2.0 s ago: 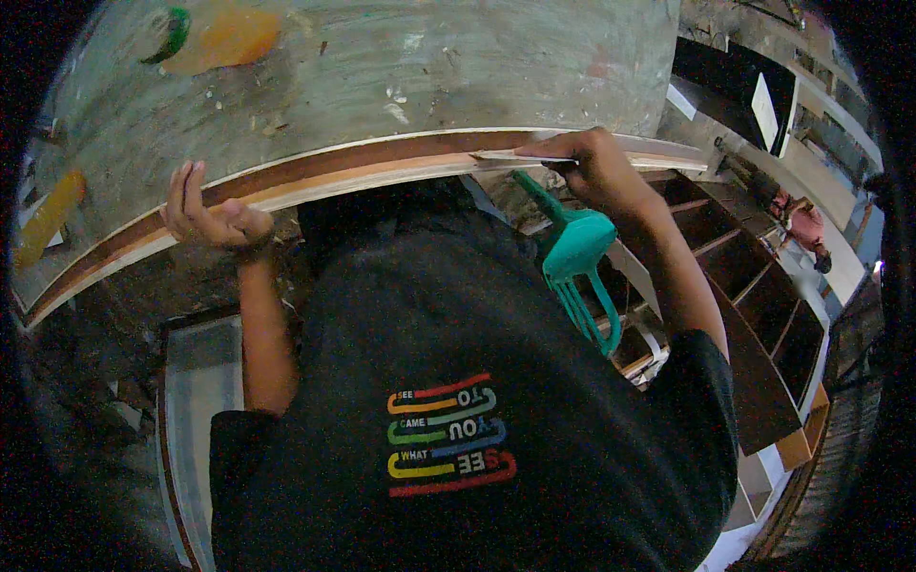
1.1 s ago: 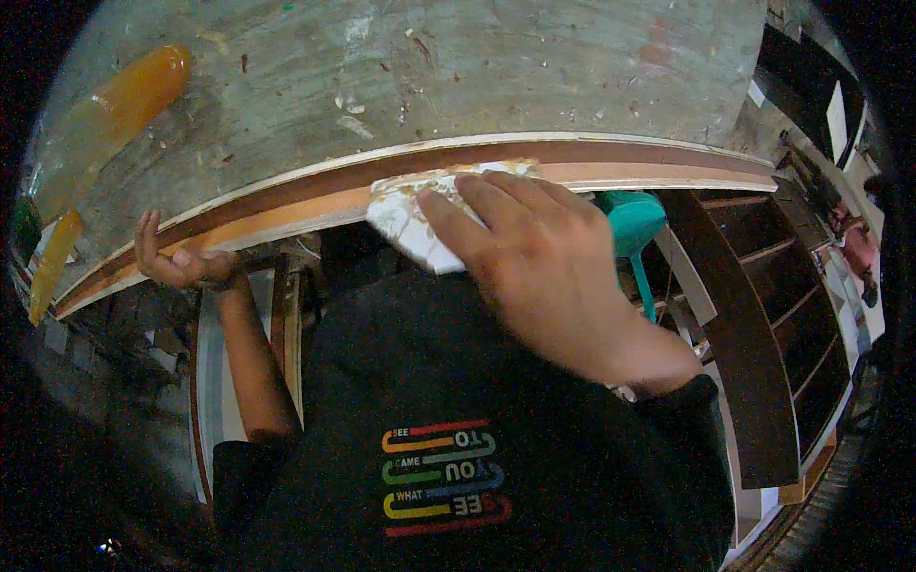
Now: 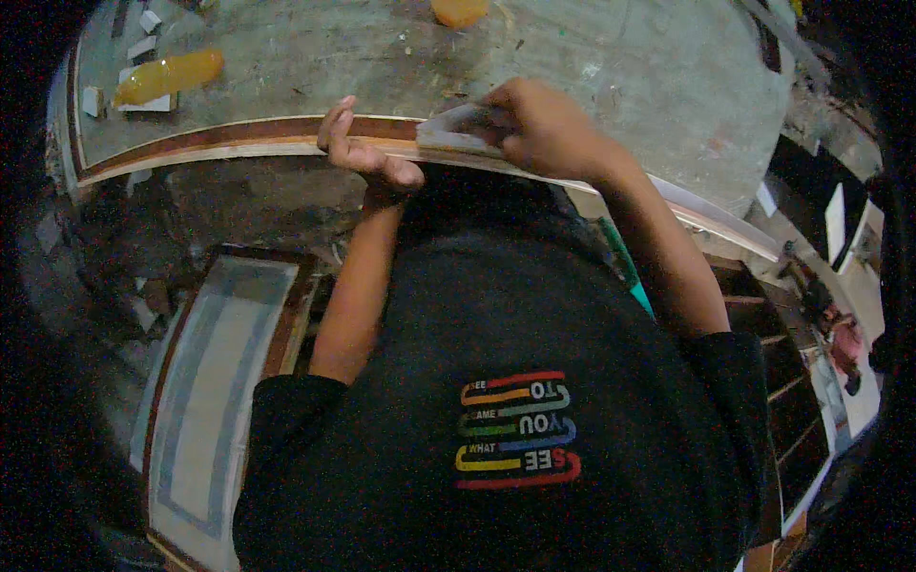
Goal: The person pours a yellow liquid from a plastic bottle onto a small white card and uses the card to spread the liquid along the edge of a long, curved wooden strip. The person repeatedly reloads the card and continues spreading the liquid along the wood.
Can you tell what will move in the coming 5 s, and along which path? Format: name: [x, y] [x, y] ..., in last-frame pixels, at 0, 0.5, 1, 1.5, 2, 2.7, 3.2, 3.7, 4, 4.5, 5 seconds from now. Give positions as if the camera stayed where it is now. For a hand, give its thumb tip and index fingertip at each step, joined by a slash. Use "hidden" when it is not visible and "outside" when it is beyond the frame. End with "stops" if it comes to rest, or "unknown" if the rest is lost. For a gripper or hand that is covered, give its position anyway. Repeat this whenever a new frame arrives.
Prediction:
white glue-stained spreader card: [461, 130] [392, 100] [336, 122] [323, 121] [321, 105] [280, 107] [238, 99] [248, 117] [342, 111] [285, 96] [368, 111]
left hand: [406, 174]/[350, 110] [200, 145]/[198, 131] [245, 140]/[243, 140] [236, 141]/[238, 136] [205, 154]/[208, 135] unknown
right hand: [488, 136]/[478, 116] [424, 113]/[411, 92] [364, 123]/[358, 113] [345, 117]/[339, 107] [348, 102]/[346, 93] [280, 96]/[287, 86] [250, 101]/[266, 95] [267, 125]/[277, 112] [361, 118]/[363, 99] [313, 111]/[317, 102] [380, 121]/[387, 117]

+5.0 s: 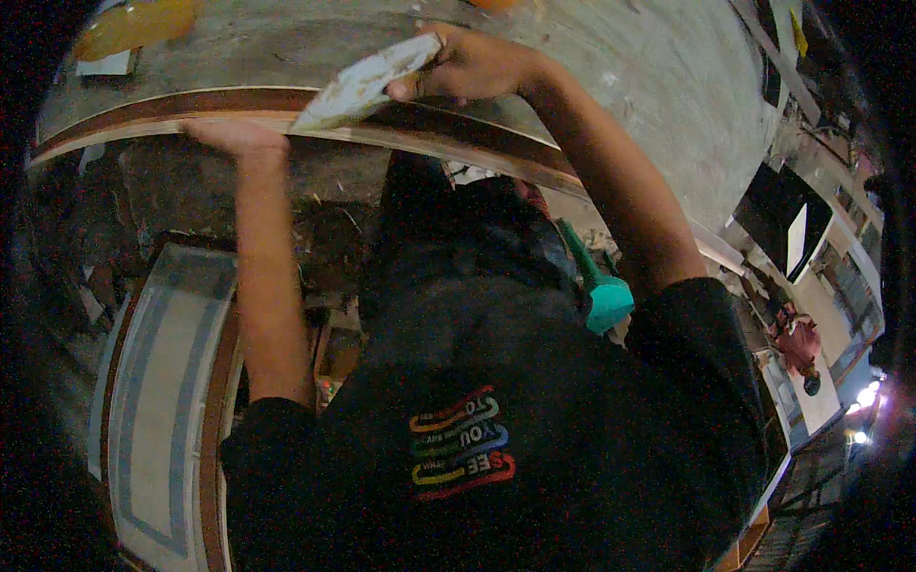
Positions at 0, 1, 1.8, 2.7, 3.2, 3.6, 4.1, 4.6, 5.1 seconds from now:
white glue-stained spreader card: [366, 84] [660, 211] [687, 183] [687, 187] [683, 153] [697, 170] [642, 192] [647, 176] [687, 200]
uncapped plastic bottle of yellow glue: [137, 26] [137, 26] [137, 26] [137, 26] [137, 26] [142, 25] [572, 118] [848, 228] hidden
right hand: [382, 97]/[384, 94] [679, 210]/[657, 195] [703, 189]/[699, 165] [694, 190]/[693, 166] [692, 169]/[686, 158] [705, 190]/[692, 177] [653, 215]/[648, 182] [671, 207]/[642, 140] [711, 227]/[679, 158]

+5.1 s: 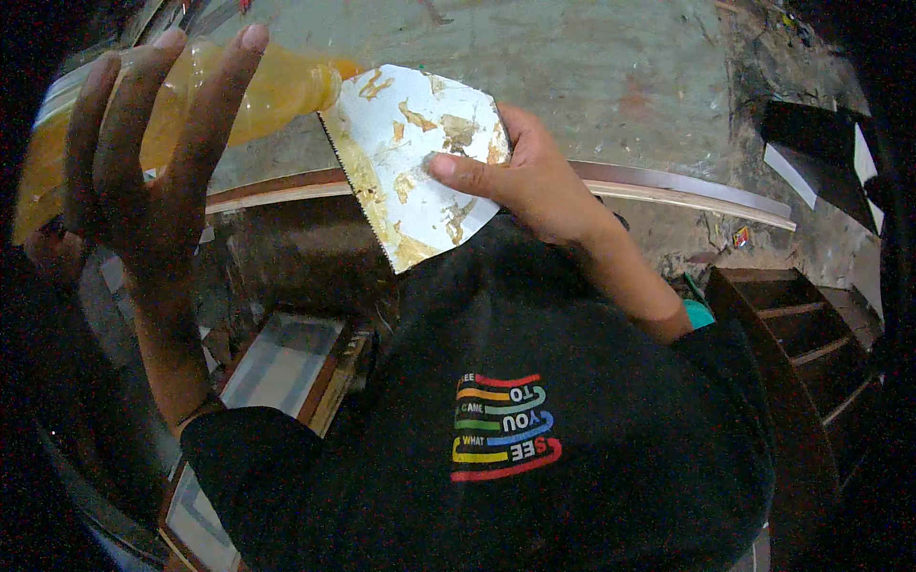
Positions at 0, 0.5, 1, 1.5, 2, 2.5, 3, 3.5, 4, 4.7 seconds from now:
white glue-stained spreader card: [415, 160] [427, 145] [438, 134] [434, 141] [437, 144] [438, 143] [429, 147] [440, 126] [399, 156] [318, 245]
uncapped plastic bottle of yellow glue: [179, 112] [153, 72] [160, 98] [158, 111] [186, 96] [197, 93] [168, 123] hidden hidden hidden
left hand: [191, 100]/[243, 49] [206, 48]/[203, 13] [232, 56]/[215, 35] [193, 90]/[190, 73] [191, 81]/[192, 68] [218, 81]/[225, 65] [181, 89]/[190, 63] unknown
right hand: [430, 166]/[425, 131] [456, 149]/[438, 99] [462, 142]/[456, 96] [465, 137]/[454, 100] [466, 152]/[456, 115] [469, 156]/[459, 119] [462, 161]/[448, 121] [453, 128]/[450, 105] [408, 182]/[407, 122] [363, 308]/[324, 177]

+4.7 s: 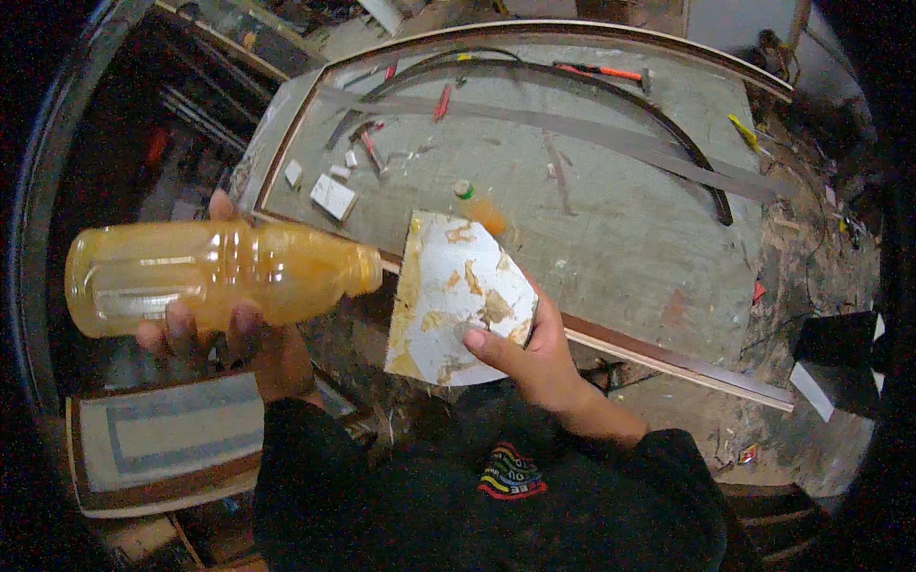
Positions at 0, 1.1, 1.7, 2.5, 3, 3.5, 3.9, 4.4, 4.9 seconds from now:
white glue-stained spreader card: [458, 297] [475, 309] [477, 310] [479, 306] [482, 303] [488, 283] [501, 266] [531, 247] [539, 245]
uncapped plastic bottle of yellow glue: [218, 277] [267, 247] [290, 246] [295, 255] [309, 283] [330, 289] [348, 296] [346, 291] [375, 256]
left hand: [238, 203]/[324, 282] [250, 194]/[336, 263] [262, 187]/[352, 259] [256, 192]/[335, 276] [262, 213]/[338, 293] [290, 227]/[356, 293] [313, 243]/[369, 293] [370, 287]/[392, 295] [394, 258]/[389, 243]
right hand: [468, 339]/[476, 267] [488, 352]/[481, 269] [487, 357]/[480, 276] [490, 349]/[490, 275] [491, 338]/[497, 261] [497, 312]/[506, 245] [507, 297]/[520, 239] [538, 275]/[551, 235] [548, 266]/[555, 242]

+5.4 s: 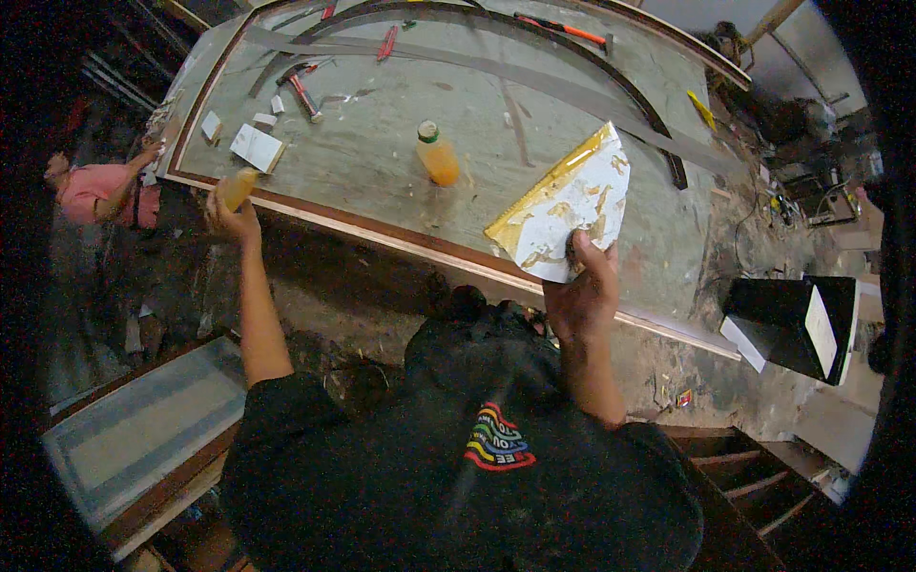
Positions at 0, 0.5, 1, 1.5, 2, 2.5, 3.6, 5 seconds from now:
white glue-stained spreader card: [568, 207] [614, 256] [606, 281] [666, 285] [554, 271] [550, 274] [642, 324] [591, 299]
uncapped plastic bottle of yellow glue: [236, 190] [316, 153] [309, 162] stops
left hand: [248, 188]/[227, 178] [332, 150]/[307, 139] [337, 177]/[309, 174] [369, 205]/[343, 211] [358, 213]/[326, 234] [375, 216]/[337, 225] [342, 219]/[317, 228] [310, 233]/[294, 225]
right hand: [580, 233]/[584, 204] [621, 279]/[629, 254] [621, 297]/[618, 284] [669, 288]/[673, 284] [581, 281]/[566, 266] [571, 277]/[557, 270] [665, 332]/[649, 319] [608, 290]/[586, 295]

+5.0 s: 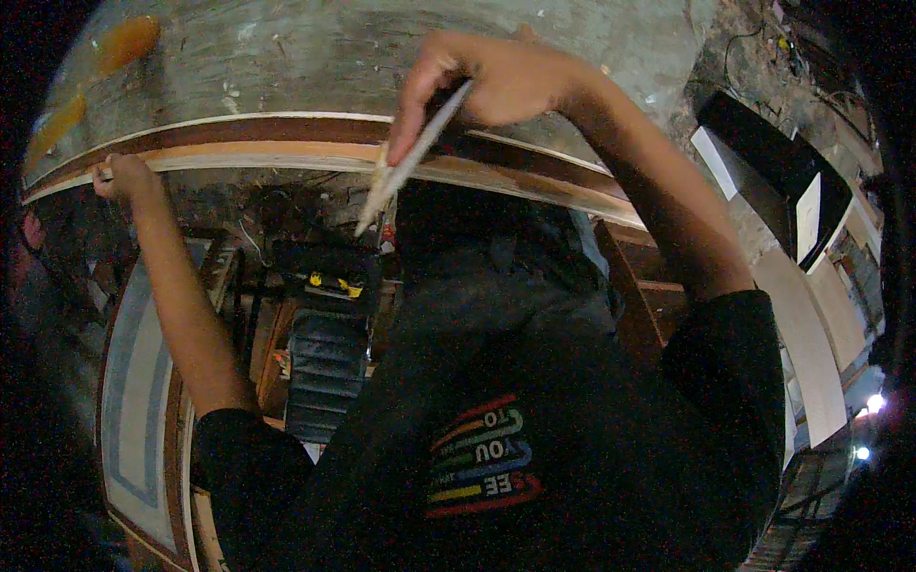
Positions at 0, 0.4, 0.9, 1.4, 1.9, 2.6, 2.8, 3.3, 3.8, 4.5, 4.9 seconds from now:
white glue-stained spreader card: [415, 157] [564, 189] [653, 173] [637, 162] [589, 174] [620, 174] [622, 208] [660, 188] [678, 195] [618, 209] [696, 224]
left hand: [111, 158]/[97, 163] [100, 163]/[105, 155] [99, 161]/[98, 157] [101, 165]/[98, 162] [102, 165]/[99, 161] [94, 179]/[88, 171] [97, 171]/[92, 161] [98, 170]/[93, 159] [115, 145]/[105, 136] [148, 140]/[144, 133] [144, 133]/[145, 125]
right hand: [460, 129]/[403, 150] [601, 178]/[554, 186] [661, 180]/[652, 152] [661, 188]/[653, 143] [627, 193]/[602, 162] [634, 187]/[611, 173] [636, 212]/[612, 203] [691, 213]/[687, 178] [703, 220]/[696, 188] [630, 206]/[614, 202] [709, 219]/[691, 215]

